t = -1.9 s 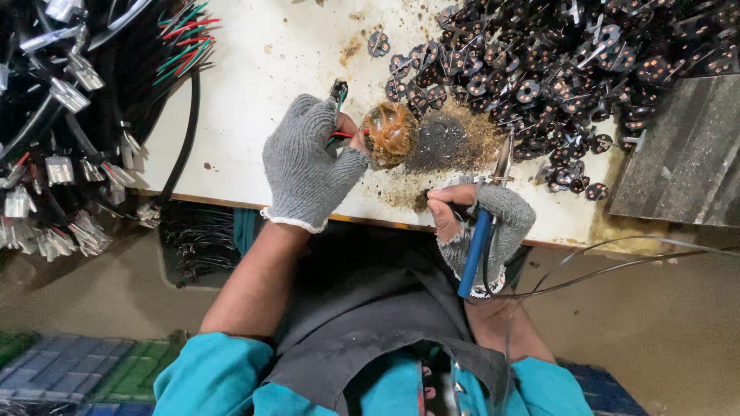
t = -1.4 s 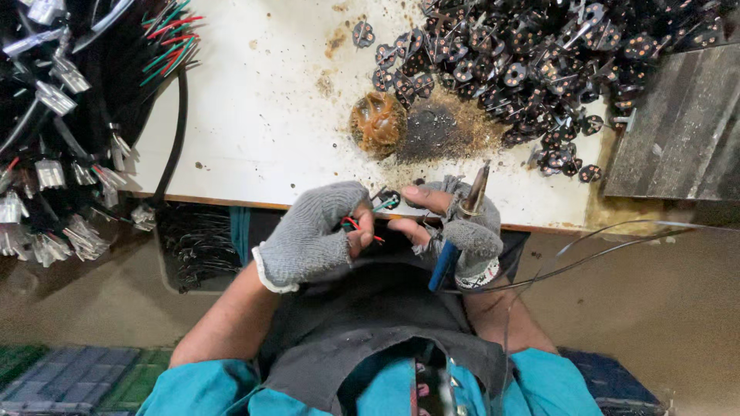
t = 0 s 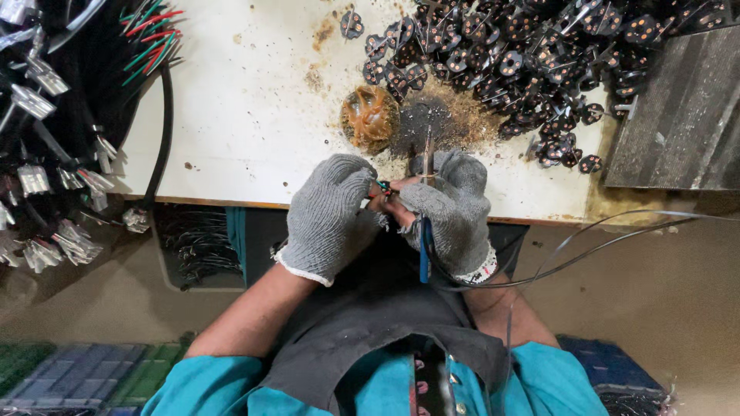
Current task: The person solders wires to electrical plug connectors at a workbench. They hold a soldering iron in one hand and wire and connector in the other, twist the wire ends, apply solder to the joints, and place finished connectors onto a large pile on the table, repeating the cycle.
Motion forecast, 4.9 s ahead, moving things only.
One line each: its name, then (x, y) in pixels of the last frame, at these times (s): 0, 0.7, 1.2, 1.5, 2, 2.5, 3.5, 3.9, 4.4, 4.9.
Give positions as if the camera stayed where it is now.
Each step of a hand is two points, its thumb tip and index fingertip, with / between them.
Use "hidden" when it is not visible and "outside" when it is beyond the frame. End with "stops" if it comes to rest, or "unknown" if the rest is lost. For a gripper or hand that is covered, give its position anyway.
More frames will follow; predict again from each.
blue-handled soldering iron: (425, 220) (424, 220) (443, 255) (442, 256) (438, 259) (443, 255) (439, 257) (441, 243) (463, 121) (453, 198)
right hand: (392, 201)/(397, 186) (395, 198)/(394, 185) (415, 241)/(414, 224) (415, 244)/(412, 227) (409, 236)/(417, 245) (419, 242)/(414, 227) (418, 248)/(412, 234) (415, 225)/(425, 211) (429, 100)/(455, 69) (430, 179)/(439, 152)

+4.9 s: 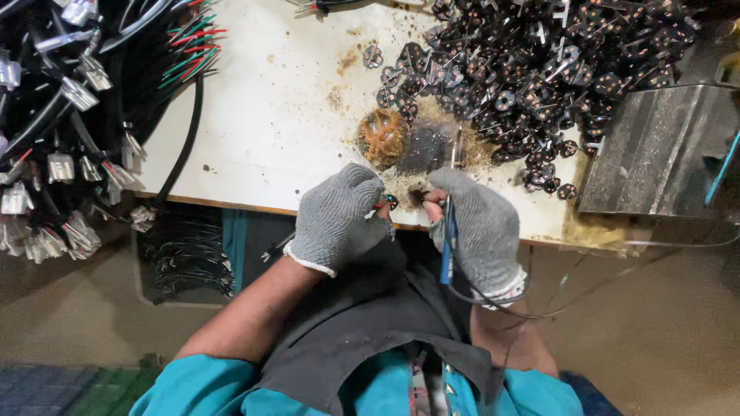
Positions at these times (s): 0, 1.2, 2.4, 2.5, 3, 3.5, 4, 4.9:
blue-handled soldering iron: (449, 216) (442, 208) (444, 207) (440, 207) (433, 227) (450, 238) (414, 234) (449, 217)
black cable with red and green wires and round connector: (382, 202) (379, 201) (371, 199) (372, 199) (373, 198) (375, 199) (376, 197) outside
left hand: (386, 211)/(376, 203) (383, 209)/(375, 203) (377, 205)/(369, 199) (377, 206)/(369, 199) (379, 204)/(371, 198) (379, 203)/(370, 200) (378, 206)/(369, 198) (451, 31)/outside
right hand: (428, 199)/(439, 174) (416, 184)/(426, 173) (425, 184)/(431, 172) (421, 192)/(427, 178) (415, 212)/(410, 208) (415, 212)/(414, 199) (394, 211)/(391, 198) (439, 185)/(434, 184)

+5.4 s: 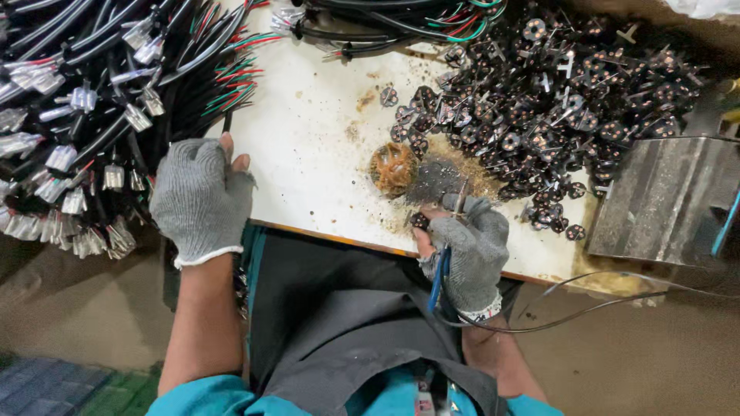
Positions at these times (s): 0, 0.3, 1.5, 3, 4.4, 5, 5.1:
blue-handled soldering iron: (446, 248) (447, 250) (461, 284) (473, 256) (486, 272) (452, 297) (451, 298)
black cable with red and green wires: (220, 156) (228, 152) (379, 274) (354, 241) (382, 241) (391, 240) (391, 240)
left hand: (246, 160)/(227, 149) (244, 164)/(220, 142) (400, 287)/(409, 259) (367, 225)/(360, 227) (388, 250)/(388, 240) stops
right hand: (421, 233)/(429, 211) (419, 231)/(429, 212) (412, 268)/(415, 264) (430, 231)/(442, 234) (464, 286)/(466, 240) (424, 284)/(431, 271) (427, 282)/(429, 270)

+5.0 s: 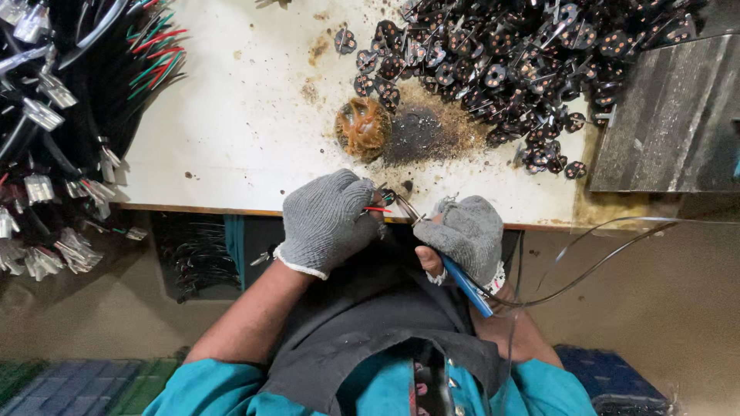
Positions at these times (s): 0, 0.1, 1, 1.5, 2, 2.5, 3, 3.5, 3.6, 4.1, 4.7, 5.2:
blue-handled soldering iron: (445, 257) (445, 257) (445, 257) (440, 259) (446, 259) (439, 262) (441, 259) (450, 219) (452, 214) (438, 209) (435, 217) (457, 222)
left hand: (377, 214)/(370, 202) (378, 216)/(369, 203) (378, 212)/(371, 203) (376, 212)/(370, 201) (378, 211)/(371, 202) (381, 218)/(372, 203) (381, 212)/(372, 201) (381, 215)/(373, 199) (382, 215)/(372, 199) (383, 214)/(373, 201) (382, 218)/(370, 199) (374, 229)/(371, 224)
right hand: (415, 247)/(420, 232) (418, 243)/(419, 231) (415, 243)/(416, 227) (414, 245)/(412, 245) (421, 250)/(416, 234) (417, 250)/(408, 239) (417, 247)/(416, 233) (432, 211)/(424, 196) (424, 198)/(439, 177) (408, 198)/(424, 174) (379, 204)/(394, 204) (396, 215)/(408, 215)

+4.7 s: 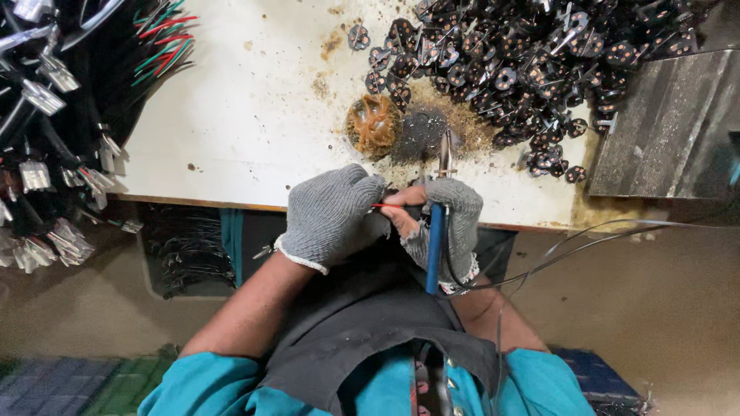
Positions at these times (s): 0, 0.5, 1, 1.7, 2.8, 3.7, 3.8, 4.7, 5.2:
blue-handled soldering iron: (438, 217) (460, 223) (462, 224) (457, 240) (467, 218) (447, 228) (450, 228) (432, 221) (425, 219)
black cable with red and green wires: (375, 206) (379, 214) (380, 222) (373, 227) (304, 133) (346, 234) (352, 235) (359, 200) (365, 197)
round black connector disc: (391, 194) (395, 187) (392, 175) (366, 176) (308, 78) (387, 200) (397, 207) (382, 189) (381, 192)
left hand: (384, 217)/(373, 198) (376, 228)/(373, 223) (385, 237)/(389, 222) (392, 240)/(378, 237) (331, 137)/(318, 137) (363, 256)/(350, 253) (371, 255)/(360, 253) (370, 208)/(360, 201) (376, 204)/(366, 198)
right hand: (383, 203)/(397, 203) (399, 214)/(411, 215) (405, 226)/(419, 217) (403, 232)/(408, 230) (421, 195)/(431, 193) (390, 223)/(411, 203) (391, 227)/(413, 211) (395, 207)/(400, 188) (387, 213)/(393, 187)

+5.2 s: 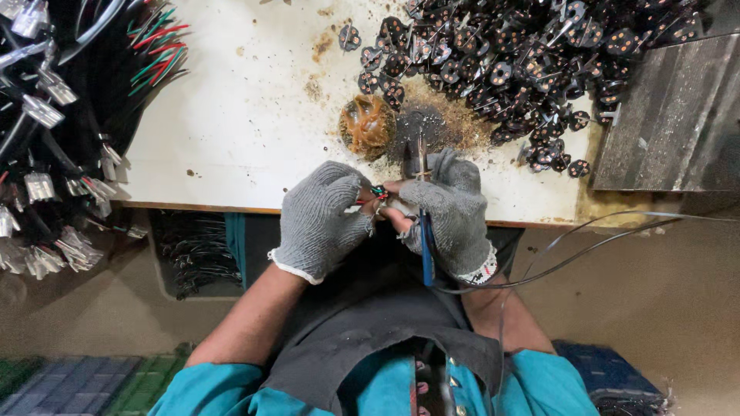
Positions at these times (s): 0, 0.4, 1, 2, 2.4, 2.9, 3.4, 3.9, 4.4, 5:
blue-handled soldering iron: (424, 217) (424, 218) (423, 218) (430, 260) (432, 259) (429, 266) (429, 263) (452, 219) (428, 217) (437, 223)
right hand: (386, 213)/(391, 186) (386, 211)/(390, 184) (381, 213)/(388, 183) (415, 242)/(409, 234) (412, 247)/(407, 231) (408, 244)/(412, 241) (413, 247)/(410, 241) (415, 211)/(429, 188) (393, 205)/(389, 188) (396, 204)/(391, 192)

